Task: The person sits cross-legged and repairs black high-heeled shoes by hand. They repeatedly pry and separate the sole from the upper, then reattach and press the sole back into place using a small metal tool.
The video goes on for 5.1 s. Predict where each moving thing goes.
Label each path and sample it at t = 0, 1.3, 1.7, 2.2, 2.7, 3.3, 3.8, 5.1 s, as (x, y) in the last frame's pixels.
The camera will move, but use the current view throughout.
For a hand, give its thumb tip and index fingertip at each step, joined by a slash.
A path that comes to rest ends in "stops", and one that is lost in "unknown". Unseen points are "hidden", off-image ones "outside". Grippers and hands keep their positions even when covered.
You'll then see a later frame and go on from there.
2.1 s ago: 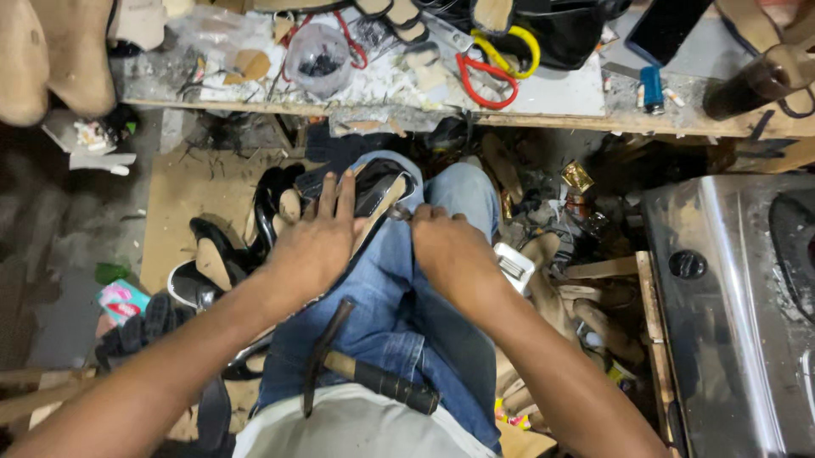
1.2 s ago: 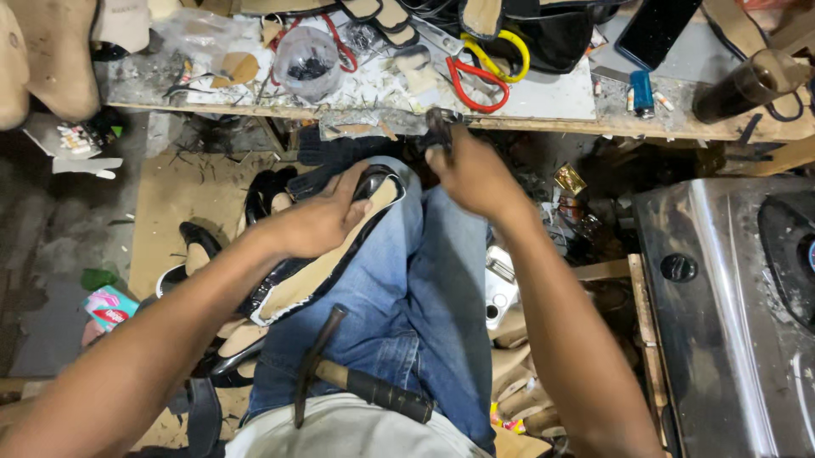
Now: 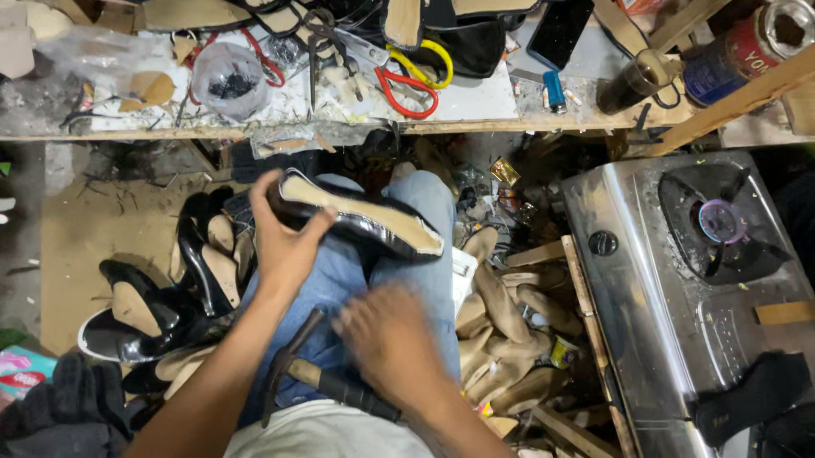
glossy black shoe on a tan last: (357, 216) (371, 228) (368, 237) (364, 235) (359, 236) (365, 237) (361, 235) (373, 230)
cobbler's hammer with black-wrapped handle: (318, 378) (502, 318) (473, 265) (413, 263) (381, 250) (485, 284) (433, 266) hidden
left hand: (345, 205)/(289, 165) (343, 230)/(292, 200) (340, 244)/(296, 213) (346, 246)/(304, 211) (344, 257)/(300, 214) (339, 243)/(297, 207) (339, 241)/(296, 205) (340, 217)/(363, 207)
right hand: (342, 324)/(351, 311) (493, 289)/(484, 273) (473, 255)/(467, 245) (413, 261)/(407, 245) (372, 251)/(370, 232) (495, 277)/(478, 281) (426, 266)/(425, 244) (355, 306)/(416, 235)

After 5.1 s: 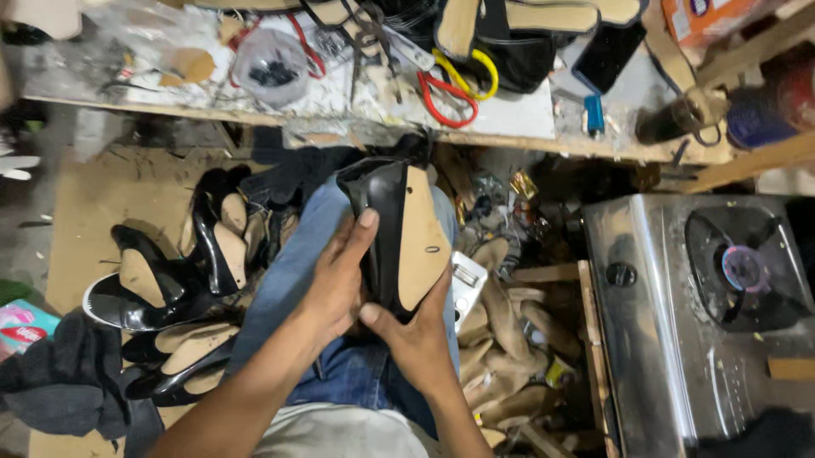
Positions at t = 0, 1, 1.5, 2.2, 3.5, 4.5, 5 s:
glossy black shoe on a tan last: (397, 235) (794, 297) (797, 301) (369, 224) (372, 228) (369, 229) (361, 209)
left hand: (366, 217)/(388, 209) (378, 241)/(388, 231) (373, 241)/(381, 230) (355, 252)/(333, 183) (336, 215)/(339, 194) (342, 228)/(334, 188) (337, 174)/(347, 161)
right hand: (371, 311)/(439, 245) (729, 335)/outside (731, 334)/outside (371, 269)/(389, 202) (339, 246)/(361, 172) (342, 249)/(365, 165) (336, 224)/(365, 164)

